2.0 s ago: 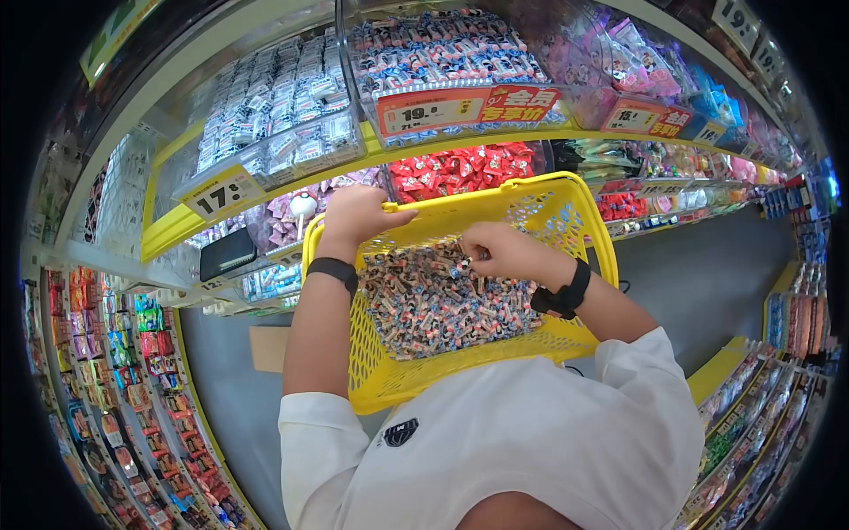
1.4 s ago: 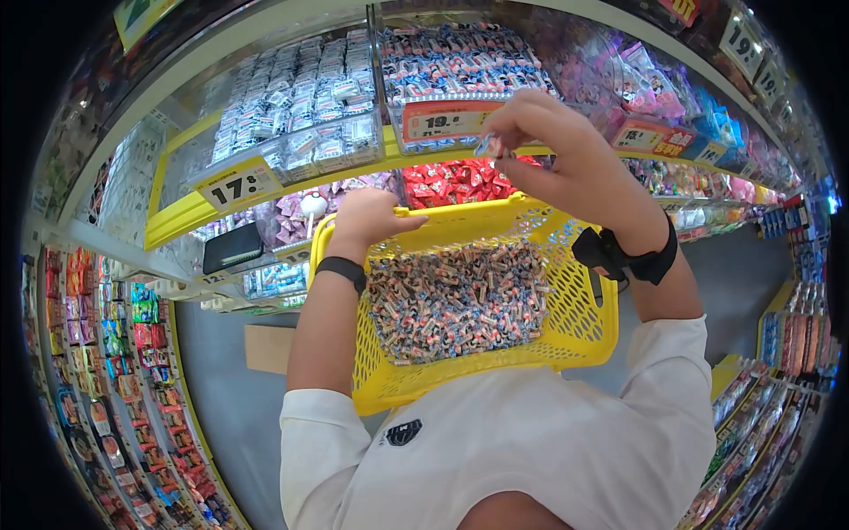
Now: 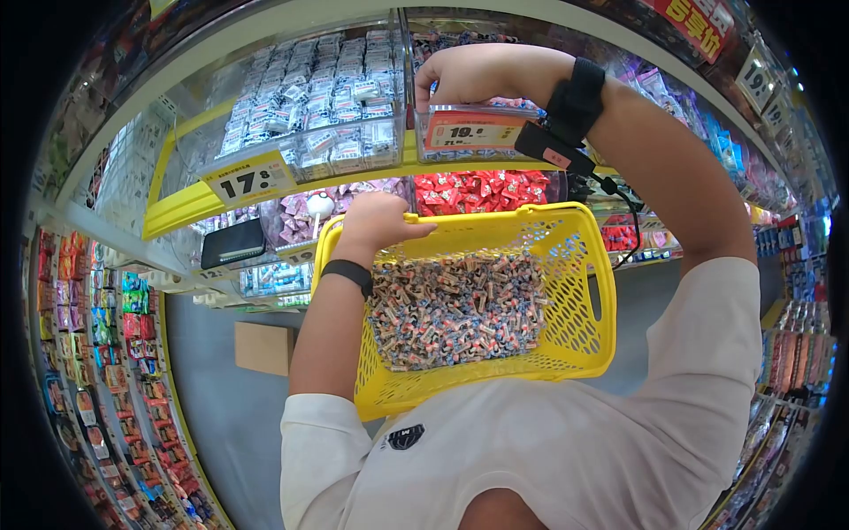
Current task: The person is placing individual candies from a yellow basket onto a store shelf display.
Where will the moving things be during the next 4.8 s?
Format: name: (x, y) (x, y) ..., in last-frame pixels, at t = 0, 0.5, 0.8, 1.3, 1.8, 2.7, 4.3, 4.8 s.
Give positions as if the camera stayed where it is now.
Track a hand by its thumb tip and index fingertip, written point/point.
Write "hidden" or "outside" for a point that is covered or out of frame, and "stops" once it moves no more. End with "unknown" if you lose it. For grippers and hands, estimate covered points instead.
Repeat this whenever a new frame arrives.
right hand: (428, 116)/(425, 113) (434, 119)/(429, 115) (437, 124)/(429, 118) (436, 115)/(424, 103) (434, 119)/(431, 109) (507, 139)/(522, 141) (451, 294)/(451, 290) (439, 285)/(432, 282)

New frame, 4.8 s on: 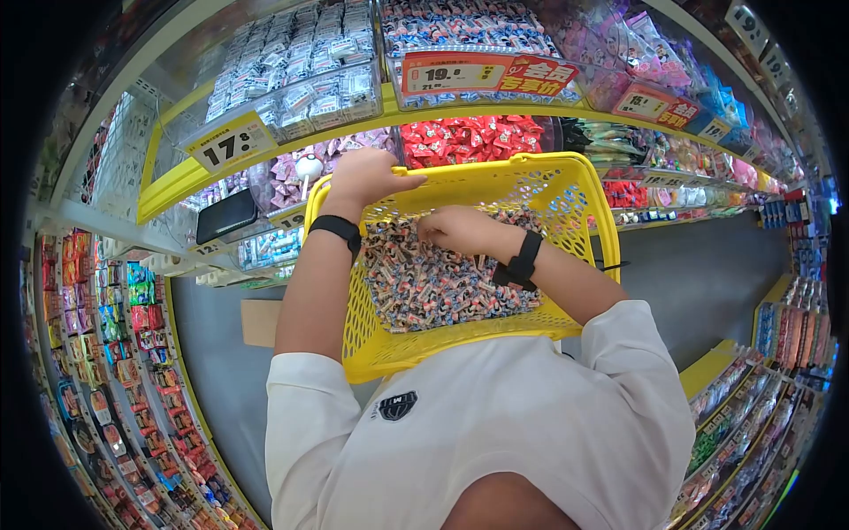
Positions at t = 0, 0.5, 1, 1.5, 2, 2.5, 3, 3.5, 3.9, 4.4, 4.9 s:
bunch of blue-white wrapped candies: (427, 237) (428, 150) (429, 3) hidden hidden hidden hidden hidden hidden hidden hidden
right hand: (432, 239)/(425, 237) (432, 159)/(418, 144) (429, 14)/(423, 5) (409, 48)/(407, 49) (397, 50)/(400, 52) (418, 14)/(422, 13) (432, 194)/(439, 186) (437, 245)/(440, 243) (425, 251)/(432, 247) (420, 251)/(436, 254) (419, 240)/(418, 232)

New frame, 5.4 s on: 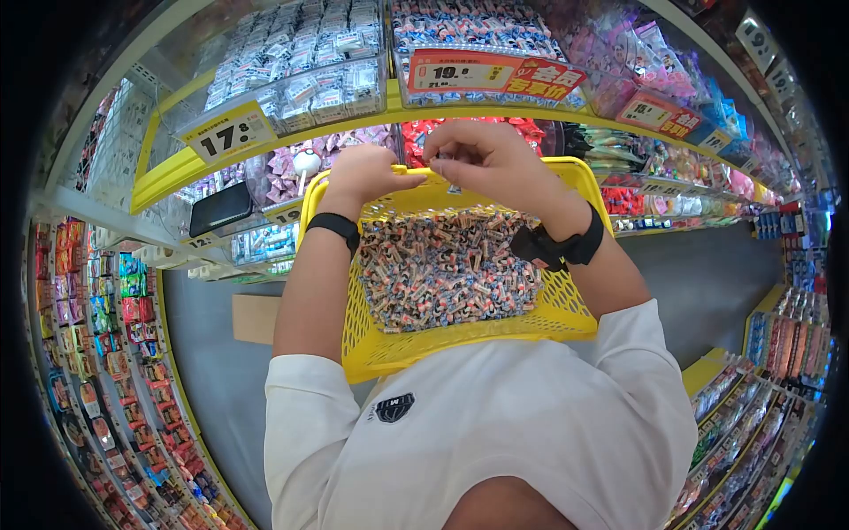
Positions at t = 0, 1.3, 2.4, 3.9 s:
right hand: (439, 170)/(429, 158) (442, 40)/(419, 38) (474, 93)/(487, 90) (439, 219)/(427, 209)

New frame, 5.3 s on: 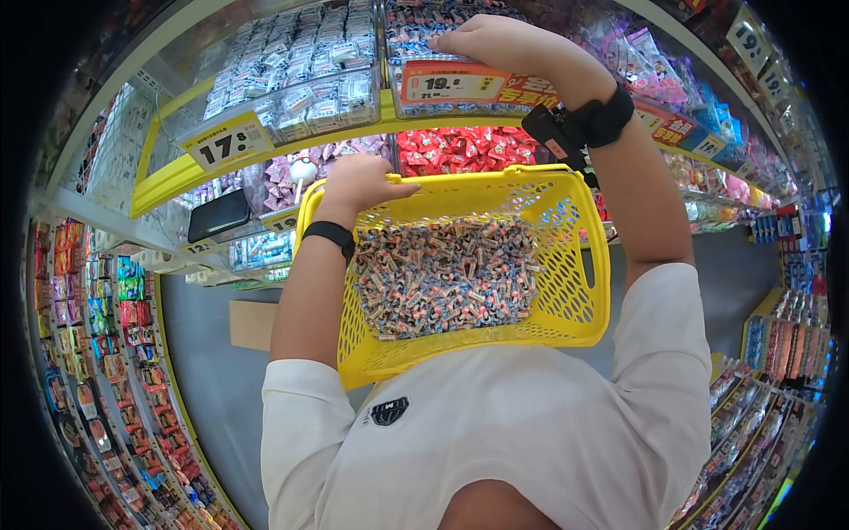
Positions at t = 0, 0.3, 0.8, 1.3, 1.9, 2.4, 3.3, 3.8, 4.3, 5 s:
bunch of blue-white wrapped candies: hidden hidden hidden hidden hidden hidden (471, 140) (458, 82) (446, 39) hidden
right hand: (431, 45)/(460, 56) (443, 47)/(447, 49) (467, 61)/(473, 64) (429, 236)/(438, 234) (445, 252)/(436, 248) (447, 251)/(437, 246) (477, 151)/(465, 135) (492, 24)/(485, 9) (450, 42)/(468, 55) (459, 23)/(471, 41)

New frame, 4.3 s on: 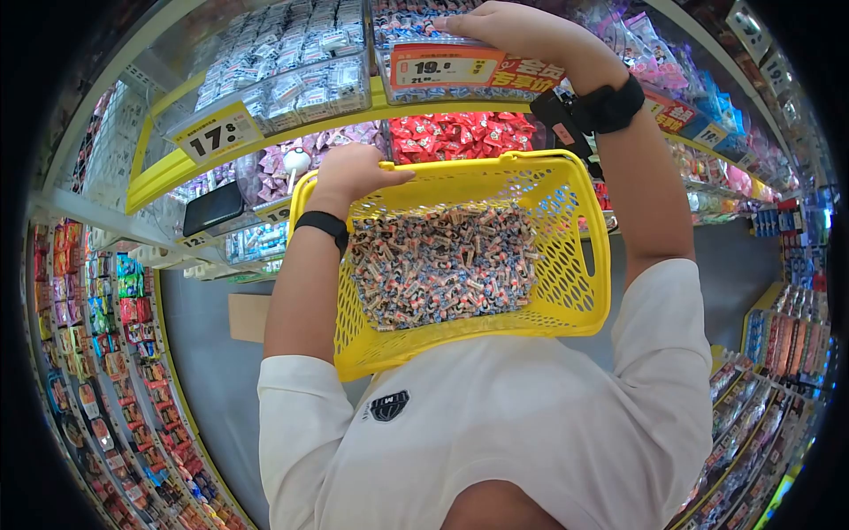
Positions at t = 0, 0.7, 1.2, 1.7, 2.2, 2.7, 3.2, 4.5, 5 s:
bunch of blue-white wrapped candies: hidden hidden hidden hidden hidden (442, 229) (502, 68) (455, 25) hidden
right hand: (443, 25)/(462, 40) (451, 7)/(464, 25) (460, 164)/(468, 158) (442, 247)/(442, 244) (449, 252)/(441, 246) (448, 233)/(439, 229) (500, 74)/(497, 65) (455, 27)/(461, 36) (459, 29)/(466, 37)

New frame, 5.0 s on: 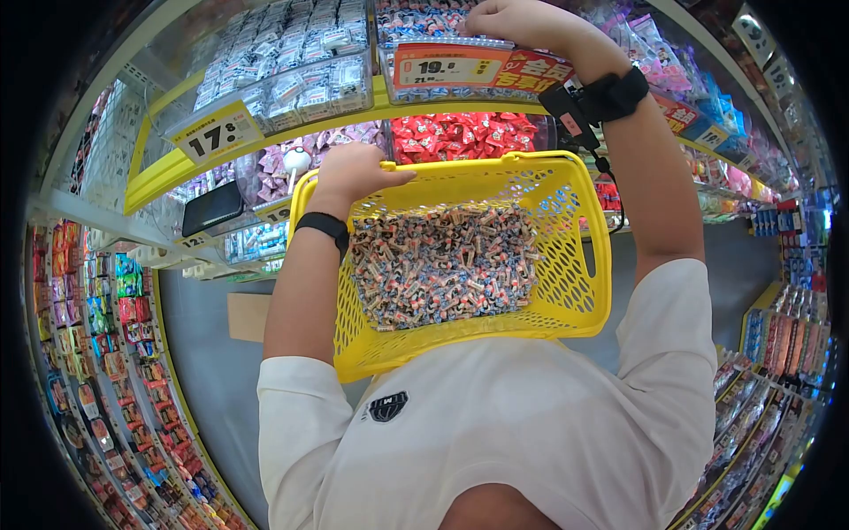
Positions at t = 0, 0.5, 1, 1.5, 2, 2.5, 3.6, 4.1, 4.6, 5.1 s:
bunch of blue-white wrapped candies: hidden hidden hidden hidden hidden (417, 247) (507, 79) (499, 24) hidden hidden
right hand: (462, 28)/(469, 36) (486, 2)/(498, 16) (452, 186)/(458, 182) (430, 249)/(422, 244) (421, 255)/(413, 248) (416, 252)/(415, 243) (497, 90)/(496, 84) (502, 24)/(499, 23) (484, 37)/(487, 43) (485, 30)/(492, 35)

